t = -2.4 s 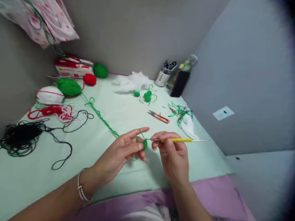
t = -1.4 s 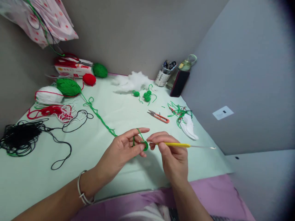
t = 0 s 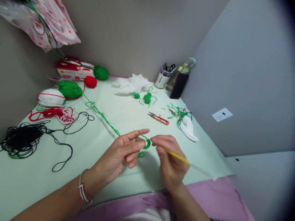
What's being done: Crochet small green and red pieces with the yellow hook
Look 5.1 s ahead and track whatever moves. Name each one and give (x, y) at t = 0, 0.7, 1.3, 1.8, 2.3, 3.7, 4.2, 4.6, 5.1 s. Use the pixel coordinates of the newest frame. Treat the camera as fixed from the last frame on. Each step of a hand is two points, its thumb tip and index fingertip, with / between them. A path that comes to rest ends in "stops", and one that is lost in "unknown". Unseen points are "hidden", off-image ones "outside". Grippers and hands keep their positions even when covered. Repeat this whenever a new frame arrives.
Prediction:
yellow-handled crochet hook: (177, 157) (178, 160) (182, 146) (185, 154) (181, 142) (181, 145) (180, 160) (165, 170) (179, 142)
left hand: (147, 141)/(149, 132) (148, 140)/(149, 129) (148, 142)/(148, 132) (147, 140)/(151, 132) (149, 144)/(151, 135) (150, 144)/(152, 135) (149, 140)/(150, 131) (150, 144)/(149, 131) (149, 144)/(150, 138)
right hand: (158, 146)/(152, 142) (158, 151)/(149, 148) (165, 141)/(158, 142) (165, 146)/(159, 143) (167, 142)/(160, 144) (165, 143)/(158, 144) (160, 148)/(153, 144) (153, 151)/(145, 145) (164, 140)/(158, 140)

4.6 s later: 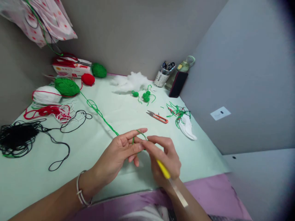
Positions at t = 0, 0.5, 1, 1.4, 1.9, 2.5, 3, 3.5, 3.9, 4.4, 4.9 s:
yellow-handled crochet hook: (163, 169) (177, 141) (187, 147) (183, 149) (183, 154) (176, 161) (178, 154) (161, 172) (183, 154) (189, 171) (187, 167)
small green crochet ring with trailing yarn: (144, 146) (145, 145) (142, 143) (142, 143) (143, 143) (145, 146) (146, 145) (145, 146) (151, 150) (148, 192) (147, 183)
left hand: (148, 142)/(148, 130) (147, 143)/(148, 137) (145, 139)/(143, 141) (145, 140)/(143, 141) (147, 140)/(143, 141) (148, 144)/(145, 140) (149, 147)/(142, 121) (151, 146)/(140, 122) (157, 152)/(148, 124) (156, 182)/(147, 140) (149, 180)/(143, 143)
right hand: (151, 150)/(143, 144) (163, 138)/(156, 138) (169, 140)/(165, 137) (162, 143)/(156, 142) (160, 146)/(155, 144) (154, 150)/(147, 148) (157, 146)/(152, 144) (149, 155)/(145, 148) (162, 148)/(158, 147) (180, 179)/(167, 182) (171, 169)/(158, 171)

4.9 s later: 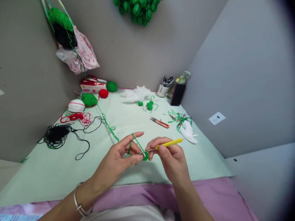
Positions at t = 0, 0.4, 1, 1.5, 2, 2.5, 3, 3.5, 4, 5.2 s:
yellow-handled crochet hook: (170, 144) (158, 181) (154, 179) (169, 151) (151, 183) (153, 179) (168, 153) (153, 182) (157, 173) (172, 148)
small green crochet ring with trailing yarn: (145, 156) (139, 151) (146, 152) (144, 155) (141, 152) (146, 152) (145, 154) (140, 152) (144, 150) (140, 151)
left hand: (146, 154)/(144, 134) (142, 148)/(137, 130) (145, 151)/(140, 131) (144, 151)/(143, 137) (143, 149)/(143, 137) (144, 151)/(142, 135) (146, 152)/(145, 138) (144, 148)/(145, 139) (143, 147)/(144, 136) (141, 147)/(139, 135)
right hand: (159, 145)/(152, 148) (147, 158)/(137, 154) (148, 156)/(137, 151) (155, 148)/(149, 150) (145, 163)/(135, 159) (147, 156)/(137, 151) (152, 149)/(146, 150) (145, 161)/(135, 158) (147, 155)/(139, 150) (159, 147)/(150, 149)

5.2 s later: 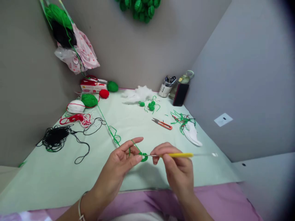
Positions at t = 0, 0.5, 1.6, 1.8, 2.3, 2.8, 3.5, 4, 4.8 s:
yellow-handled crochet hook: (180, 155) (182, 152) (177, 154) (160, 188) (173, 158) (157, 193) (182, 154) (172, 150) (178, 120)
small green crochet ring with trailing yarn: (144, 157) (141, 155) (146, 159) (148, 158) (148, 162) (144, 158) (140, 155) (149, 161) (173, 139)
left hand: (145, 153)/(142, 139) (141, 151)/(142, 143) (146, 156)/(142, 139) (147, 156)/(145, 140) (148, 159)/(147, 145) (146, 155)/(147, 141) (143, 152)/(144, 140) (149, 161)/(150, 149) (108, 130)/(110, 121)
right hand: (164, 154)/(154, 156) (165, 151)/(159, 152) (159, 156)/(151, 157) (148, 164)/(140, 161) (157, 156)/(150, 156) (148, 167)/(137, 167) (163, 152)/(157, 151) (160, 149)/(154, 152) (175, 123)/(168, 131)

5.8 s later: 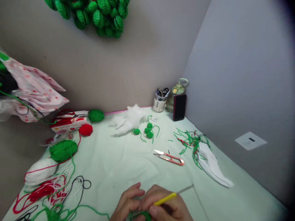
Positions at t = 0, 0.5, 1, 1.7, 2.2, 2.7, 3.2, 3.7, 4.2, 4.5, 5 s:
yellow-handled crochet hook: (165, 200) (163, 205) (173, 208) hidden hidden hidden hidden hidden hidden hidden hidden
small green crochet ring with trailing yarn: (145, 215) (144, 218) outside hidden hidden hidden hidden outside outside outside outside
right hand: (152, 209)/(141, 211) outside/(138, 207) outside unknown

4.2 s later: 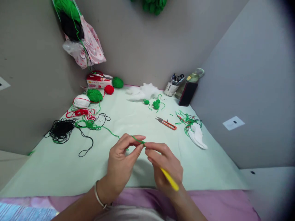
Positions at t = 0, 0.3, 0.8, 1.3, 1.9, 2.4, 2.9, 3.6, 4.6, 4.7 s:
yellow-handled crochet hook: (169, 179) (176, 147) (183, 164) (171, 179) (180, 152) (179, 153) (174, 159) (173, 166) (169, 175) (185, 156)
small green crochet ring with trailing yarn: (143, 144) (140, 145) (150, 151) (146, 150) (150, 155) (149, 156) (149, 153) (151, 153) (151, 154) (146, 149)
left hand: (143, 145)/(145, 141) (140, 144)/(148, 141) (150, 146)/(150, 137) (150, 148)/(148, 135) (151, 153)/(151, 135) (155, 154)/(153, 137) (154, 153)/(152, 138) (153, 145)/(151, 134) stops
right hand: (151, 156)/(143, 154) (158, 143)/(150, 146) (159, 154)/(151, 155) (154, 158)/(146, 153) (163, 150)/(158, 152) (164, 151)/(158, 152) (158, 151)/(152, 151) (158, 149)/(152, 147) (159, 153)/(153, 148) (164, 149)/(158, 147)

